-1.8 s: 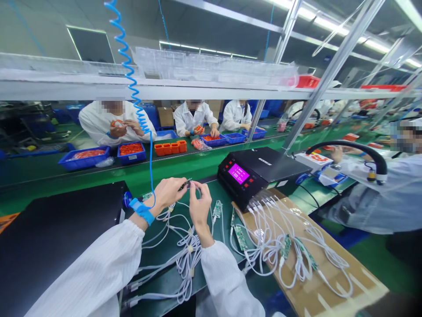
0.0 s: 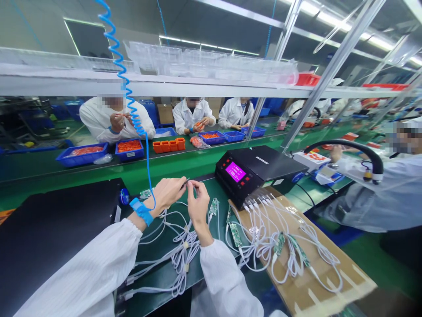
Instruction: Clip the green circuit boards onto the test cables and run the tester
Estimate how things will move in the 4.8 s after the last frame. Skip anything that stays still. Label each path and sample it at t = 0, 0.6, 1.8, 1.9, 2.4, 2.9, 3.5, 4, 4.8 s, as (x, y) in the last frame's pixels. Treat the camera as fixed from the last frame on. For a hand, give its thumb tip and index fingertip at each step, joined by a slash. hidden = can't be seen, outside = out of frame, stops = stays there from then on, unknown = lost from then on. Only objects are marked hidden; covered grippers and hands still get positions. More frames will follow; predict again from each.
green circuit board: (185, 182) (182, 185) (136, 196) (136, 197) (141, 206) stops
green circuit board: (145, 194) (145, 194) (143, 186) (145, 185) (154, 189) (163, 193) stops
left hand: (185, 186)/(183, 188) (186, 187)/(184, 188) (150, 167)/(148, 171) (152, 171)/(149, 172) unknown
right hand: (191, 183)/(188, 184) (191, 183)/(188, 185) (162, 184)/(162, 184) (162, 185)/(161, 185) (186, 209)/(185, 209) (178, 228)/(180, 222) (189, 221)/(191, 220) (190, 220)/(193, 225) (201, 212)/(198, 212)

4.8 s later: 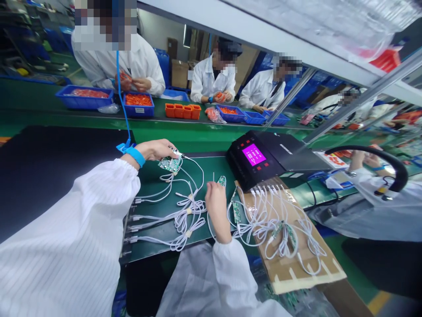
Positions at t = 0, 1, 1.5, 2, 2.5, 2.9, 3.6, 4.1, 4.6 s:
green circuit board: (169, 165) (169, 165) (169, 165) (169, 165) (169, 165) (164, 163) (184, 156) (190, 150) (191, 149)
green circuit board: (177, 157) (174, 156) (174, 156) (174, 156) (175, 156) (175, 156) (168, 157) stops
white test cable: hidden hidden hidden (191, 195) (192, 195) (191, 196) (200, 184) stops
left hand: (180, 160)/(180, 157) (180, 160)/(180, 158) (179, 160)/(180, 158) (179, 159)/(179, 158) (178, 159)/(179, 158) (181, 161)/(179, 156) (187, 154)/(181, 153) (191, 149)/(187, 146) (191, 147)/(188, 143)
right hand: (208, 184)/(204, 184) (213, 181)/(211, 178) (214, 178)/(213, 176) (186, 183)/(187, 183) (184, 184)/(183, 182) (182, 182)/(185, 187) (197, 174)/(195, 172) (197, 169)/(194, 174) (199, 168)/(194, 175)

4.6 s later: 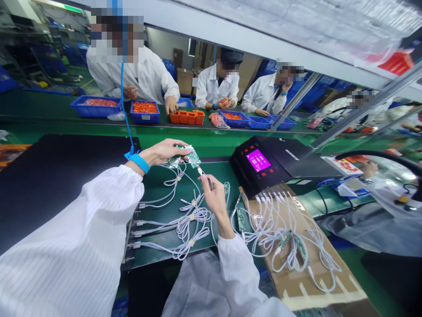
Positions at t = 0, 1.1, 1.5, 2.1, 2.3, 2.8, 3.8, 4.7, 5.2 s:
green circuit board: (193, 158) (193, 159) (193, 160) (196, 156) (203, 158) (210, 164) stops
left hand: (195, 153)/(192, 149) (199, 158)/(191, 156) (199, 159)/(189, 158) (202, 154)/(192, 151) (206, 155)/(198, 152) (209, 168)/(212, 168) (211, 168)/(209, 169) (209, 168)/(205, 171) (209, 168)/(205, 172)
right hand: (202, 174)/(197, 181) (200, 175)/(196, 182) (200, 176)/(195, 181) (217, 174)/(210, 172) (215, 176)/(210, 175) (216, 170)/(213, 169) stops

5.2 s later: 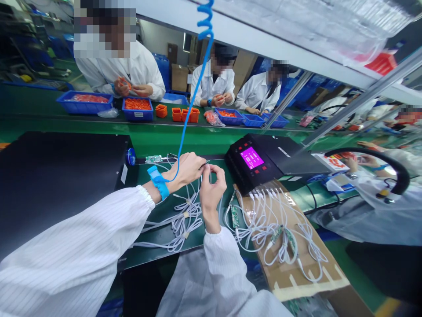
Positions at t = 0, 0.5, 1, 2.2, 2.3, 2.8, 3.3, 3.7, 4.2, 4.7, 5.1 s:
green circuit board: (204, 164) (201, 164) (203, 165) (190, 175) stops
green circuit board: hidden hidden (165, 181) (172, 180) (178, 176) (193, 175) (196, 174) (197, 173) (195, 176) (198, 175) (205, 178)
white test cable: hidden hidden hidden (183, 197) (187, 198) (200, 199) (201, 197) (201, 197) (200, 197) (203, 203) (206, 206)
left hand: (203, 166)/(199, 171) (202, 166)/(198, 171) (196, 171)/(191, 166) (180, 176)/(186, 173) (185, 171)/(188, 171) (197, 170)/(197, 166) (201, 168)/(199, 165) (202, 170)/(200, 165) (200, 173)/(198, 169) (203, 172)/(201, 167) (212, 177)/(206, 173)
right hand: (210, 167)/(207, 168) (209, 166)/(205, 166) (205, 170)/(203, 168) (187, 200)/(185, 198) (189, 200)/(187, 201) (202, 193)/(199, 198) (203, 191)/(200, 196) (202, 189)/(200, 195) (200, 189)/(199, 195) (212, 197)/(202, 196) (227, 205)/(215, 211)

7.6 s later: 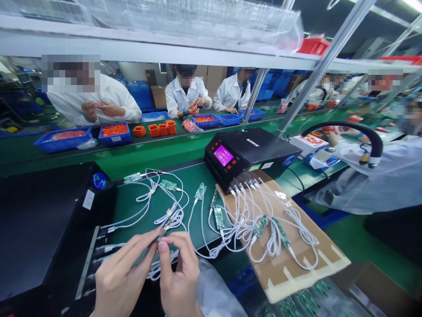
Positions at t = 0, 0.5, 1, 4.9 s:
green circuit board: (164, 228) (160, 224) (135, 240) hidden
white test cable: (161, 240) (160, 242) (133, 260) hidden
left hand: (157, 241)/(162, 236) (154, 242)/(161, 233) (123, 252)/(130, 242) (159, 210)/(161, 201)
right hand: (164, 244)/(159, 244) (162, 244)/(157, 245) (149, 235)/(135, 230) (206, 195)/(198, 192)

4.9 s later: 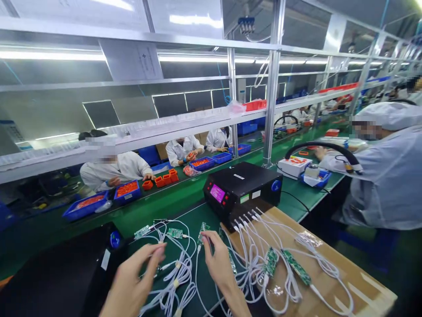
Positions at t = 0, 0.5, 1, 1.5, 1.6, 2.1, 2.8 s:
green circuit board: (204, 232) (211, 234) (205, 225) (205, 224) (206, 228) (210, 235) hidden
green circuit board: (231, 262) (231, 262) (231, 262) (231, 262) (231, 262) (228, 259) (255, 232)
white test cable: (196, 273) (205, 270) (212, 256) (210, 270) (208, 274) (204, 287) hidden
left hand: (162, 251)/(165, 246) (207, 219)/(218, 233) (199, 197)/(200, 216) (211, 207)/(200, 219) (215, 218)/(203, 228) (222, 231)/(215, 242) (251, 231)/(255, 233)
right hand: (205, 236)/(199, 234) (223, 244)/(217, 241) (209, 256)/(208, 254) (203, 256)/(204, 259) (210, 250)/(211, 251) (235, 250)/(229, 249) (261, 232)/(259, 232)

